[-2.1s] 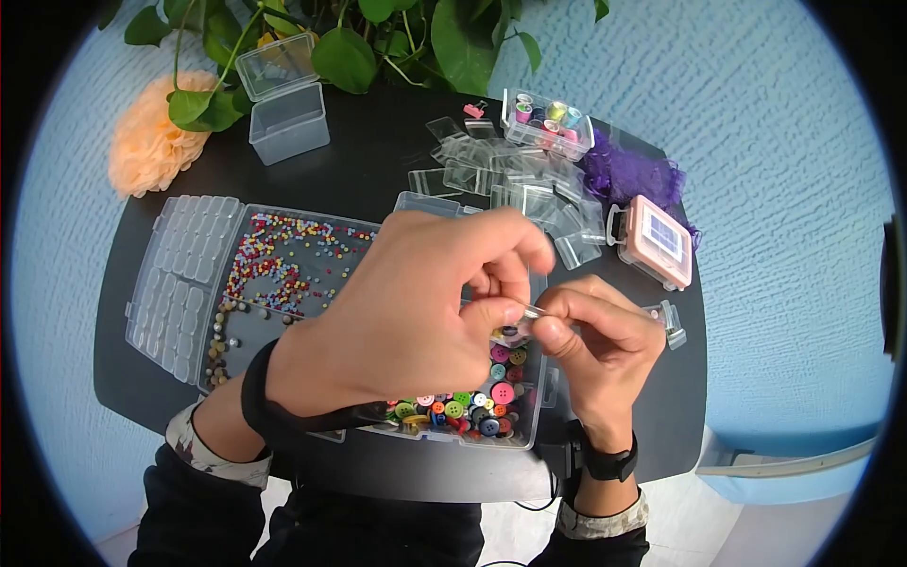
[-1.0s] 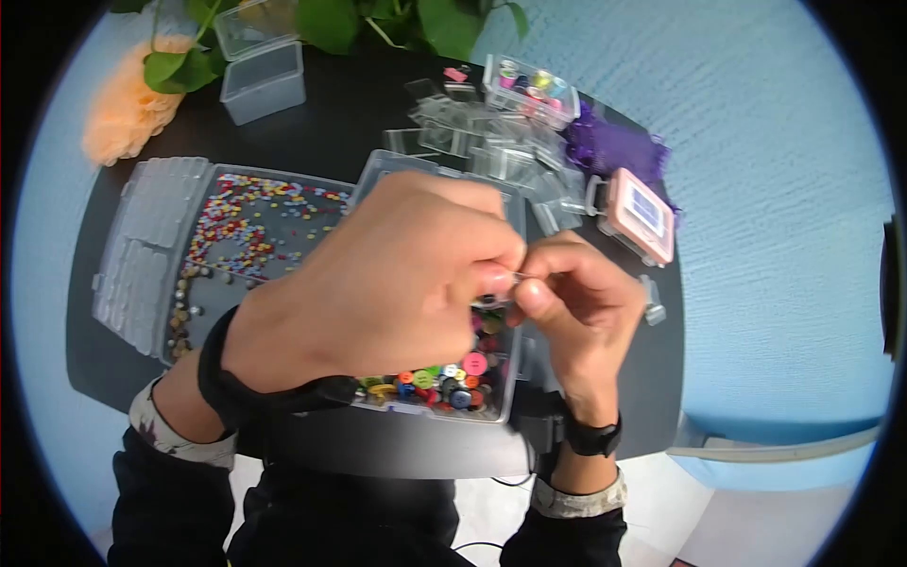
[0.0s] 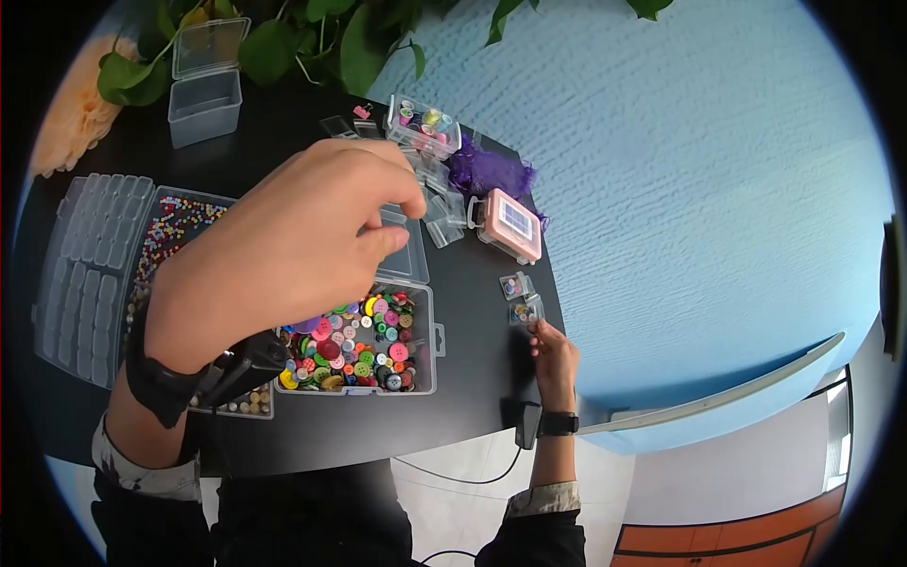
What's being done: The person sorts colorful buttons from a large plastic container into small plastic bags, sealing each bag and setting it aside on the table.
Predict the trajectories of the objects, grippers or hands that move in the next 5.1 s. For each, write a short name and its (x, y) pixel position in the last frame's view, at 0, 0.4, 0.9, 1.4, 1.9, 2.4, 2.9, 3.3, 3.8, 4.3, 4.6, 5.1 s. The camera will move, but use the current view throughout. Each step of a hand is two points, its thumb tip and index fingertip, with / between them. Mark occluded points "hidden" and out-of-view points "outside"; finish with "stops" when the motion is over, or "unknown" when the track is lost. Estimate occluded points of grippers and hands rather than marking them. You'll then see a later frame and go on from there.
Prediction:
small clear zip bag filled with buttons: (526, 313) (522, 303) (514, 283) stops
small clear zip bag: (445, 231) (445, 231) (443, 241) (442, 218) (434, 230) (422, 245) (418, 255) (423, 257) (421, 256) (434, 231) (442, 239) (433, 251)
left hand: (392, 236)/(400, 216) (375, 236)/(381, 212) (347, 230)/(351, 205) (403, 225)/(407, 206) (411, 244)/(406, 239) (397, 251)/(404, 240) (402, 263)/(404, 246) (416, 256)/(425, 239) (405, 271)/(403, 249) (415, 239)/(413, 224) (420, 239)/(428, 225) (418, 240)/(426, 232)
right hand: (542, 321)/(533, 322) (503, 273)/(512, 261) (450, 258)/(439, 225) (445, 232)/(439, 222) (408, 260)/(442, 210) (395, 279)/(428, 218) (393, 286)/(419, 228) (400, 284)/(429, 226) (400, 288)/(421, 230) (415, 268)/(451, 214) (444, 248)/(461, 237) (422, 256)/(425, 243)

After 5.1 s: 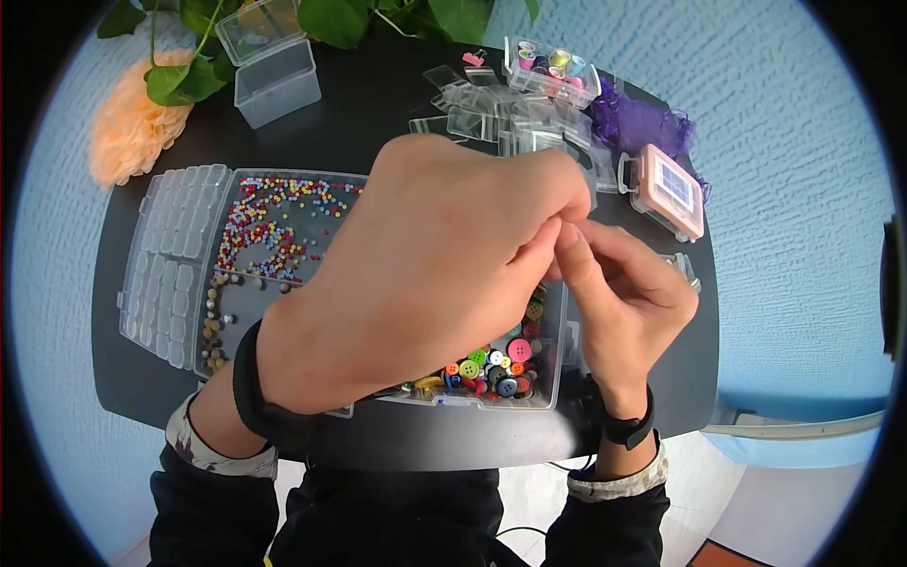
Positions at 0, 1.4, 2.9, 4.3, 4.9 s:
small clear zip bag: (565, 235) (570, 200) (534, 251) (581, 215) (563, 231)
left hand: (543, 218)/(554, 205) (550, 216)/(551, 174) (514, 235)/(533, 198) (444, 367)/(468, 332) (451, 375)/(480, 370)
right hand: (552, 238)/(558, 218) (558, 242)/(602, 167) (521, 278)/(522, 212) (547, 244)/(585, 175) (534, 263)/(568, 194)

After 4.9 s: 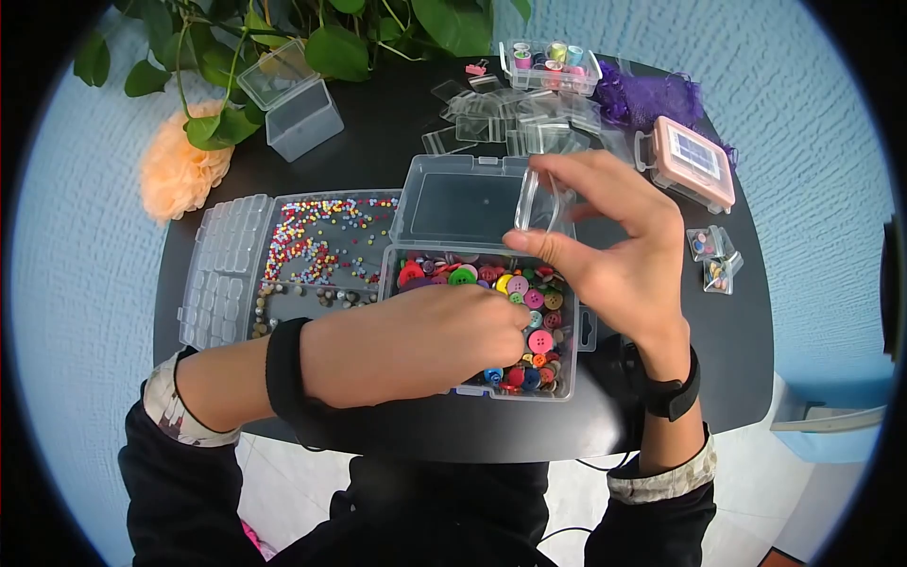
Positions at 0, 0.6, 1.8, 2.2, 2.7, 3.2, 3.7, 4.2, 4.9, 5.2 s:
small clear zip bag: (543, 203) (509, 247) (507, 271) (496, 261) (497, 263) (495, 254) (492, 253) (498, 245) (493, 251) (491, 257)
bunch of red and orange buttons: hidden (472, 224) (462, 284) (491, 249) (505, 266) (503, 249) (500, 251) (504, 241) (501, 244) (501, 254)
left hand: (464, 363)/(491, 356) (455, 236)/(477, 219) (505, 259)/(514, 240) (518, 213)/(521, 188) (501, 236)/(508, 213) (466, 232)/(488, 213) (442, 204)/(476, 184) (434, 354)/(478, 318) (445, 257)/(464, 230) (463, 245)/(479, 212)
right hand: (521, 240)/(538, 166) (490, 281)/(498, 209) (476, 300)/(483, 237) (468, 292)/(479, 231) (470, 287)/(478, 221) (471, 284)/(481, 218) (472, 285)/(483, 224) (474, 281)/(485, 207) (478, 282)/(486, 217) (475, 290)/(483, 221)

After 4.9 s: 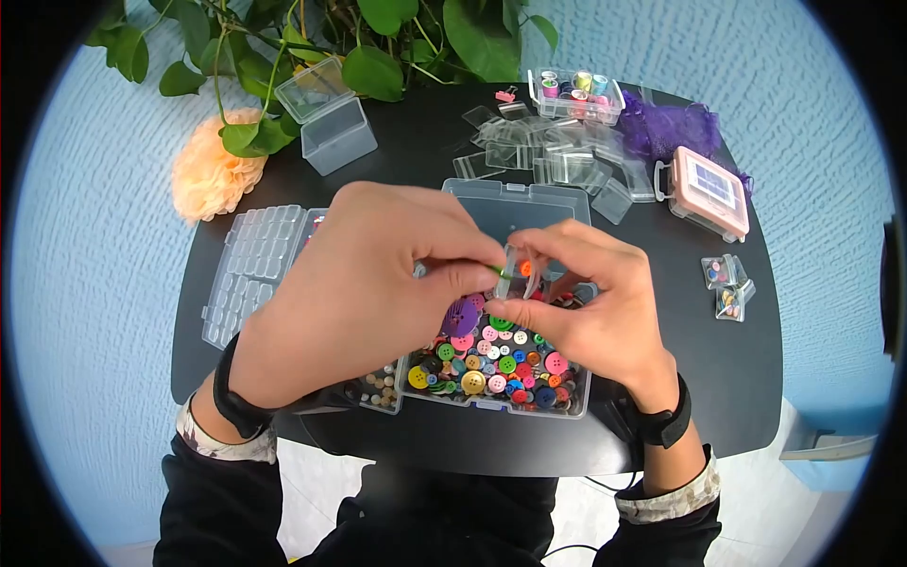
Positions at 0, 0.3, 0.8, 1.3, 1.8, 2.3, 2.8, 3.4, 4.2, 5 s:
small clear zip bag: (519, 275) (516, 281) (519, 282) (519, 282) (521, 284) (518, 280) (522, 279) (528, 270) (522, 254) (534, 245)
bunch of red and orange buttons: (526, 269) (526, 278) (534, 296) (533, 300) (534, 298) (533, 298) hidden hidden (538, 256) (535, 239)
bunch of green and pink buttons: (497, 271) (502, 258) (502, 260) (511, 273) (518, 287) (519, 288) (530, 284) (539, 276) (523, 261) (540, 261)
left hand: (476, 279)/(494, 255) (492, 269)/(508, 240) (492, 272)/(512, 236) (493, 288)/(494, 245) (487, 283)/(483, 266) (509, 280)/(509, 239) (509, 299)/(492, 252) (527, 281)/(513, 233) (503, 250)/(520, 231) (510, 280)/(524, 258)
right hand: (503, 303)/(513, 243) (501, 310)/(511, 247) (499, 311)/(509, 247) (499, 311)/(509, 253) (499, 311)/(512, 253) (502, 309)/(512, 250) (510, 303)/(518, 251) (516, 294)/(522, 240) (513, 281)/(526, 223) (521, 275)/(527, 236)

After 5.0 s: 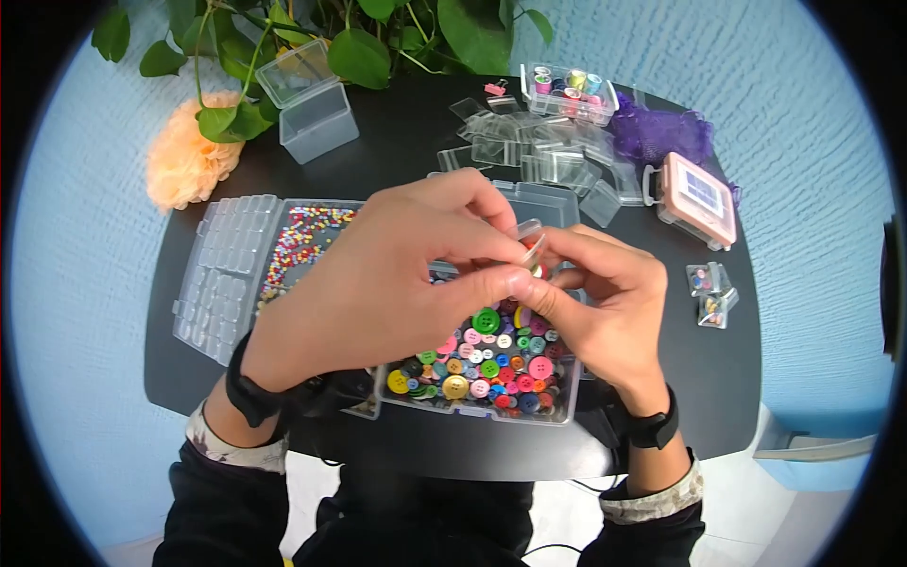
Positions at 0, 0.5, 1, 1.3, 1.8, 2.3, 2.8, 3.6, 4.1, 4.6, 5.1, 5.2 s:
small clear zip bag: (530, 251) (541, 240) (541, 248) (540, 258) (548, 255) (542, 262) (552, 255) (542, 265) (544, 249) (552, 195) (528, 135) (528, 133)
bunch of red and orange buttons: (531, 244) (527, 261) (522, 278) (526, 284) (529, 285) (531, 286) (534, 286) (539, 286) (533, 273) hidden hidden hidden
bunch of green and pink buttons: (536, 268) (532, 267) (528, 267) (533, 274) (533, 274) (533, 275) (532, 274) (532, 273) (539, 257) (544, 221) hidden hidden
left hand: (505, 287)/(520, 264) (518, 271)/(516, 256) (501, 253)/(503, 238) (503, 257)/(506, 246) (501, 267)/(500, 256) (505, 263)/(496, 257) (514, 250)/(493, 245) (511, 246)/(516, 226) (513, 237)/(508, 223) (508, 203)/(509, 170) (465, 173)/(467, 117) (461, 171)/(463, 114)
right hand: (513, 281)/(521, 240) (526, 268)/(525, 231) (543, 262)/(541, 226) (550, 261)/(542, 231) (552, 253)/(537, 233) (550, 259)/(538, 229) (555, 260)/(552, 230) (552, 268)/(552, 236) (569, 248)/(561, 221) (583, 207)/(579, 171) (534, 171)/(530, 123) (534, 169)/(530, 121)

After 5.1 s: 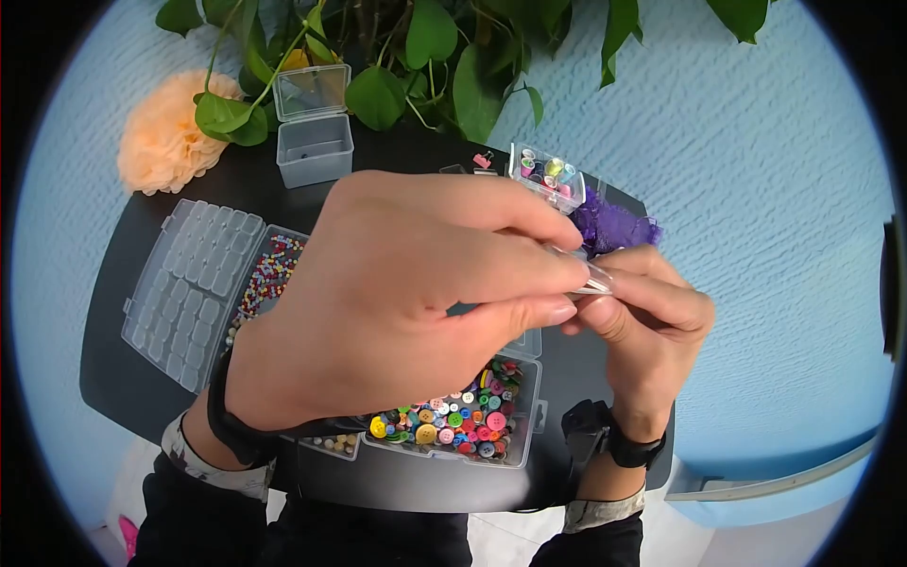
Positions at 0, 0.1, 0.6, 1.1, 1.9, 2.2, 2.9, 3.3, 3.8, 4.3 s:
small clear zip bag: (584, 288) (586, 288) (574, 291) (586, 293) (552, 310) (561, 298) (565, 301) (554, 301) (557, 304) (509, 344)
bunch of green and pink buttons: hidden hidden hidden (575, 304) (541, 325) (547, 319) (543, 316) (540, 314) (552, 331) (503, 347)
left hand: (534, 299)/(562, 275) (534, 299)/(562, 274) (536, 309)/(555, 278) (536, 318)/(578, 279) (517, 314)/(537, 292) (536, 307)/(552, 278) (539, 322)/(559, 296) (532, 290)/(542, 271) (529, 300)/(542, 266) (503, 317)/(508, 297)
right hand: (574, 305)/(582, 274) (575, 304)/(583, 273) (577, 297)/(580, 272) (595, 295)/(598, 266) (564, 303)/(569, 273) (574, 302)/(582, 267) (566, 309)/(572, 268) (570, 306)/(573, 271) (560, 318)/(576, 285) (519, 334)/(527, 314)

